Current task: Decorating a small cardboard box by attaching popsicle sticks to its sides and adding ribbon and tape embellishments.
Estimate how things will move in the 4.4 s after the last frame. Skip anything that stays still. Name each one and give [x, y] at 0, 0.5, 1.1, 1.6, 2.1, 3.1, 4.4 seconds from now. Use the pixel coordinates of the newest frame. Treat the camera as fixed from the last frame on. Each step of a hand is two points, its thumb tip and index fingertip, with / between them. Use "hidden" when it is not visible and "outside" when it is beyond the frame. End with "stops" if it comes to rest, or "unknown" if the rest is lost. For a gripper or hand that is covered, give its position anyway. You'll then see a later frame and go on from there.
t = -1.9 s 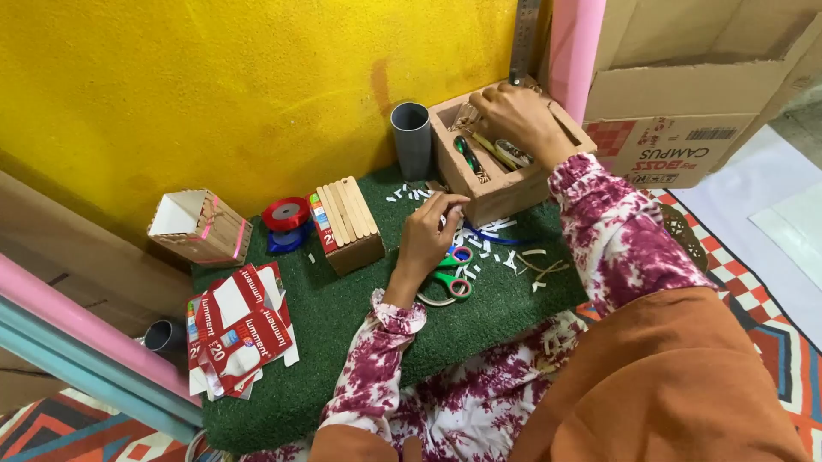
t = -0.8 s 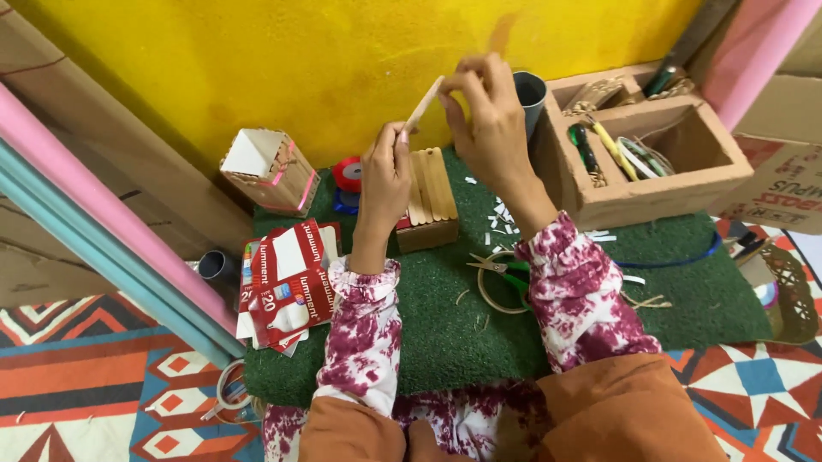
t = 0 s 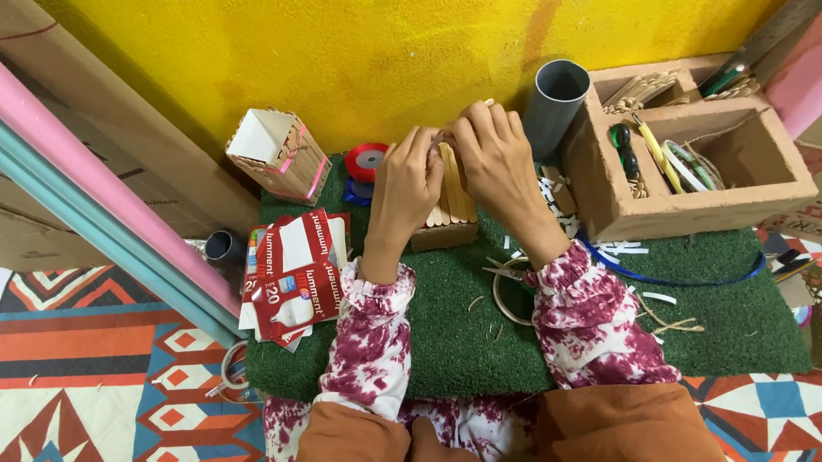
wooden popsicle stick: [447, 130] [454, 126] [463, 122] [475, 125] [441, 127] [447, 137] [456, 143]
left hand: [435, 149]/[445, 137] [437, 147]/[448, 141] [433, 144]/[450, 148] [436, 144]/[447, 154] [444, 146]/[443, 128] [440, 143]/[431, 150] [450, 152]/[441, 162]
right hand: [445, 129]/[457, 136] [447, 131]/[461, 136] [466, 118]/[491, 96] [458, 134]/[498, 86] [447, 146]/[466, 86] [458, 136]/[453, 128] [466, 141]/[457, 138]

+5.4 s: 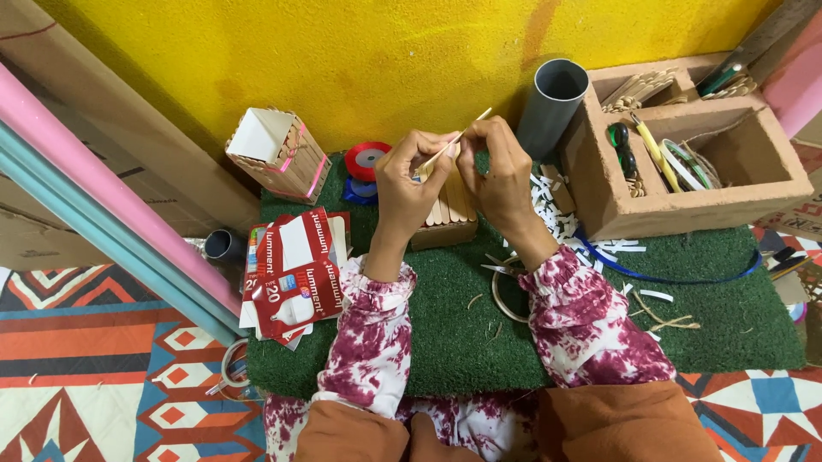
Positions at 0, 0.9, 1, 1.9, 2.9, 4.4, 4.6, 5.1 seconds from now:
small box covered with popsicle sticks: [447, 205] [447, 205] [447, 205] [447, 205] [409, 163] [413, 171] stops
wooden popsicle stick: [455, 140] [428, 132] [429, 132] [439, 110] [396, 153] [401, 176] stops
left hand: [450, 149]/[442, 157] [423, 136]/[418, 139] [423, 137]/[416, 141] [403, 138]/[403, 132] [383, 135]/[392, 128] stops
right hand: [466, 134]/[465, 137] [491, 122]/[492, 126] [490, 122]/[490, 125] [455, 136]/[459, 134] [423, 184]/[426, 187] [424, 216]/[420, 179] [423, 218]/[420, 180] [420, 218]/[413, 188]

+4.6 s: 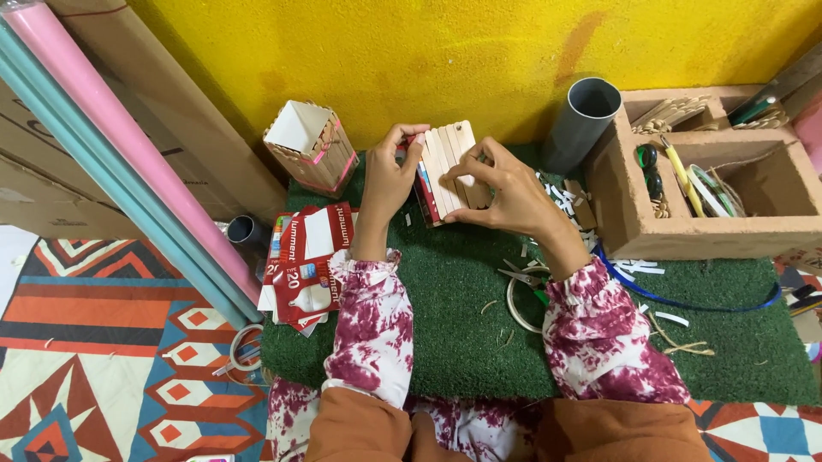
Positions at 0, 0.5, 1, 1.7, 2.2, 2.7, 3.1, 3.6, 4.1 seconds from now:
left hand: [420, 134]/[430, 126] [421, 132]/[428, 125] [429, 142]/[425, 127] [424, 143]/[428, 134] [448, 186]/[431, 116] [450, 190]/[428, 119] [448, 192]/[434, 131] [445, 181]/[432, 126] [442, 169]/[428, 130]
right hand: [450, 219]/[451, 182] [447, 219]/[443, 189] [448, 220]/[443, 191] [448, 215]/[445, 175] [452, 198]/[467, 122] [452, 199]/[467, 117] [452, 201]/[466, 121] [451, 205]/[462, 123] [456, 191]/[466, 124]

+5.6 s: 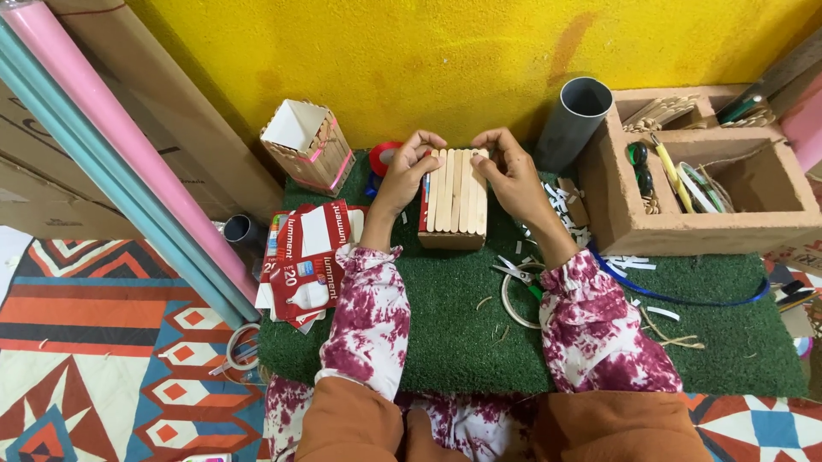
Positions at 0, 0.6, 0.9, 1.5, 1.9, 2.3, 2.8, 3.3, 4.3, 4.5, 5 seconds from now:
wooden popsicle stick: hidden hidden hidden hidden hidden hidden [668, 82] [536, 192] [497, 222] stops
green-handled scissors: [528, 278] [528, 278] [528, 278] [528, 278] [528, 278] [528, 278] [528, 278] [528, 278] [537, 278] [537, 279] [543, 272]
left hand: [441, 162]/[442, 144] [428, 147]/[436, 137] [428, 143]/[435, 138] [430, 137]/[431, 135] [467, 140]/[465, 143] [495, 150]/[493, 149] [455, 142]/[455, 142] [440, 146]/[440, 143] [440, 154]/[438, 154] [436, 147]/[438, 151] [454, 145]/[456, 150]
right hand: [475, 159]/[474, 145] [493, 139]/[491, 130] [505, 131]/[507, 125] [558, 152]/[557, 142] [689, 109]/[684, 106] [693, 109]/[684, 109] [701, 51]/[704, 49] [546, 145]/[542, 137] [549, 295]/[552, 278] [551, 312]/[557, 291] [568, 306]/[565, 294]

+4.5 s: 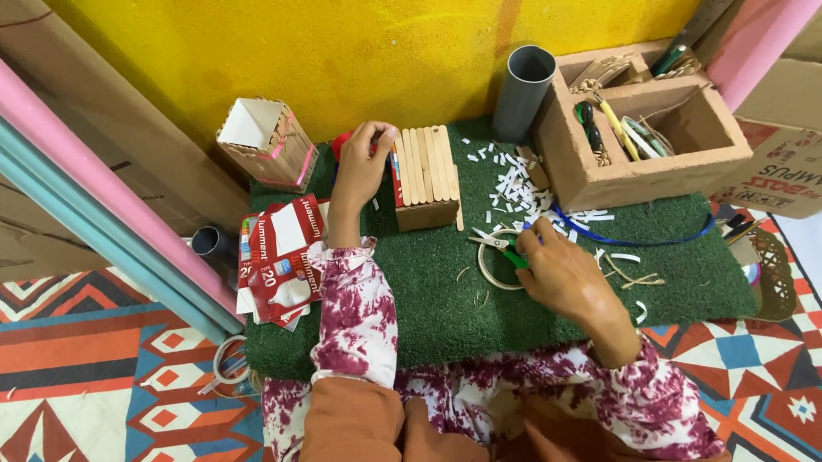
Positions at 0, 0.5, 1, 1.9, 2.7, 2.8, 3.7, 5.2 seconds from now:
green-handled scissors: [507, 248] [513, 241] [546, 206] [538, 187] [550, 198] [550, 197] [547, 192] [551, 245]
thin white tape roll: [506, 261] [506, 261] [519, 257] [503, 220] [511, 234] [511, 240] [509, 220] [494, 270]
left hand: [392, 130]/[395, 135] [408, 122]/[411, 128] [526, 290]/[519, 274] [477, 211]/[486, 193] [489, 217]/[493, 214] [493, 224]/[496, 220] [491, 217]/[491, 218] [501, 228]/[504, 230]
right hand: [524, 274]/[527, 253] [539, 266]/[534, 255] [554, 234]/[556, 222] [534, 204]/[536, 192] [542, 223]/[547, 194] [544, 221]/[553, 192] [532, 210]/[552, 204] [580, 270]/[576, 236]

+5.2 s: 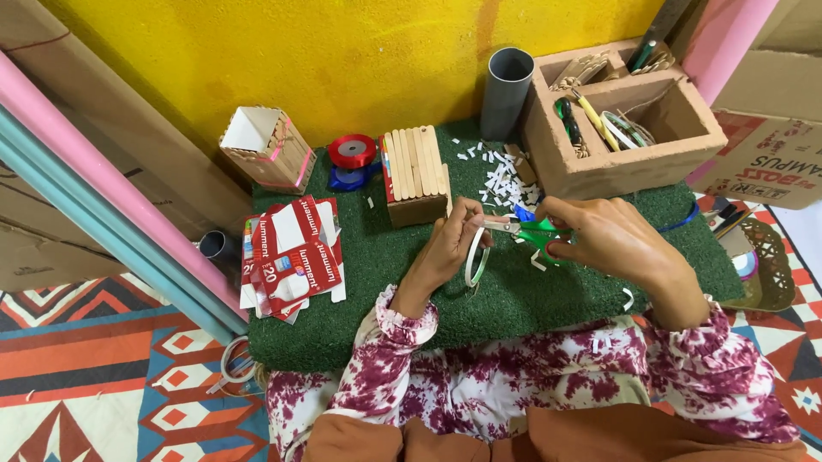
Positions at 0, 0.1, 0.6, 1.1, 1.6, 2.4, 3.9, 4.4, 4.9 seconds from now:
green-handled scissors: [528, 230] [528, 231] [547, 239] [549, 245] [549, 245] [549, 245] [549, 245] [549, 245] hidden
thin white tape roll: [478, 257] [478, 256] [477, 261] [506, 252] [499, 250] [493, 237] [486, 237] stops
left hand: [481, 215]/[484, 218] [481, 215]/[484, 219] [485, 222]/[492, 220] [519, 244]/[508, 221] [518, 242]/[504, 217] [488, 214]/[480, 202] [446, 226]/[449, 222] stops
right hand: [558, 254]/[553, 222] [558, 253]/[548, 219] [560, 262]/[568, 237] [536, 231]/[529, 251] [538, 237]/[522, 243] [496, 191]/[490, 184] [451, 188]/[438, 174] [446, 186]/[441, 163] [453, 197]/[449, 154]

